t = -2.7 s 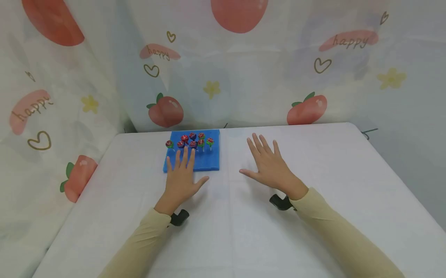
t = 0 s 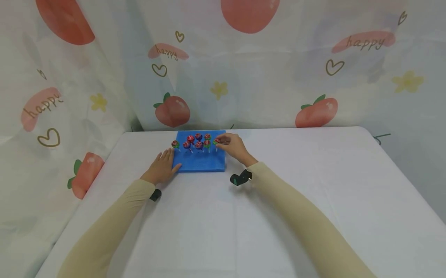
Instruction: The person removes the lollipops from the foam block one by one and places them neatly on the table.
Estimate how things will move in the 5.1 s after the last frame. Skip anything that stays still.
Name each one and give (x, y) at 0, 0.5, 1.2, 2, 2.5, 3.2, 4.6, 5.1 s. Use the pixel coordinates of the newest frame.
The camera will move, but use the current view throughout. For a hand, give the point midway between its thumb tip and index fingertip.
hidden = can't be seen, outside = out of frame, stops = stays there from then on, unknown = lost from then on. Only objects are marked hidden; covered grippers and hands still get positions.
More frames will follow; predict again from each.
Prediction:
green-wrapped lollipop: (216, 143) (216, 142) (220, 134) (245, 127) (266, 129) (281, 140) (258, 151) (259, 151)
right hand: (224, 143) (225, 142) (228, 134) (254, 127) (275, 129) (289, 139) (265, 151) (269, 151)

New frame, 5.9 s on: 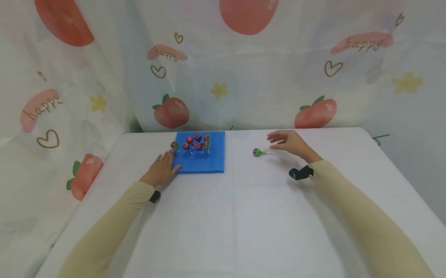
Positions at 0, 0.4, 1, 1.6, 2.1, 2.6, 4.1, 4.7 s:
green-wrapped lollipop: (206, 144) (206, 144) (206, 144) (206, 144) (207, 145) (207, 145) (221, 137) (237, 132)
right hand: (275, 143) (253, 139) (223, 145) (217, 148) (217, 149) (216, 149) (228, 142) (247, 139)

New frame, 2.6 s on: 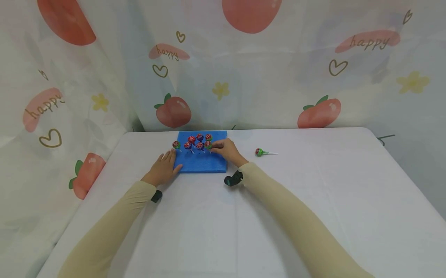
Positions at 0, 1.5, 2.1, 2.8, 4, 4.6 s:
green-wrapped lollipop: (208, 145) (223, 137) (239, 132) (261, 134) (261, 156) (260, 160)
right hand: (218, 149) (230, 142) (249, 139) (275, 138) (276, 156) (275, 158)

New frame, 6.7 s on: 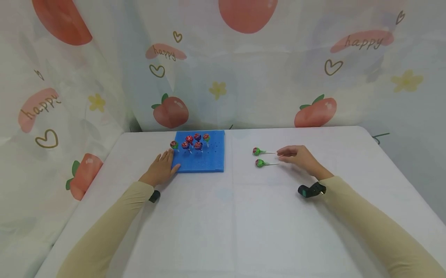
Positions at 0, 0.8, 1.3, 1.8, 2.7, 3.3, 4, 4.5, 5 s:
right hand: (285, 156) (270, 141) (241, 135) (225, 138) (215, 142) (214, 143) (215, 142) (215, 139) (219, 135)

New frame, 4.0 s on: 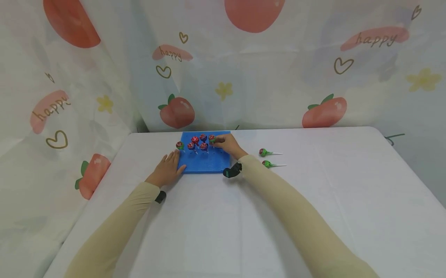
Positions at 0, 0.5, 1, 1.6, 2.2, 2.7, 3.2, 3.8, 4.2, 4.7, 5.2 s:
green-wrapped lollipop: (212, 139) (213, 136) (217, 131) (226, 129) (235, 135) (251, 138) (258, 138) (261, 140) (263, 143) stops
right hand: (221, 143) (221, 139) (225, 136) (238, 134) (251, 135) (265, 135) (273, 135) (276, 138) (277, 140) stops

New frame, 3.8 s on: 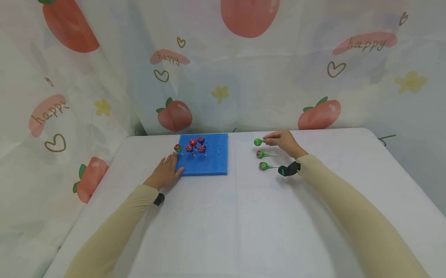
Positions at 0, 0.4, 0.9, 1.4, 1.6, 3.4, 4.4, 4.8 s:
right hand: (273, 140) (274, 142) (275, 142) (274, 143) (275, 143) (253, 133) (217, 146) (214, 150)

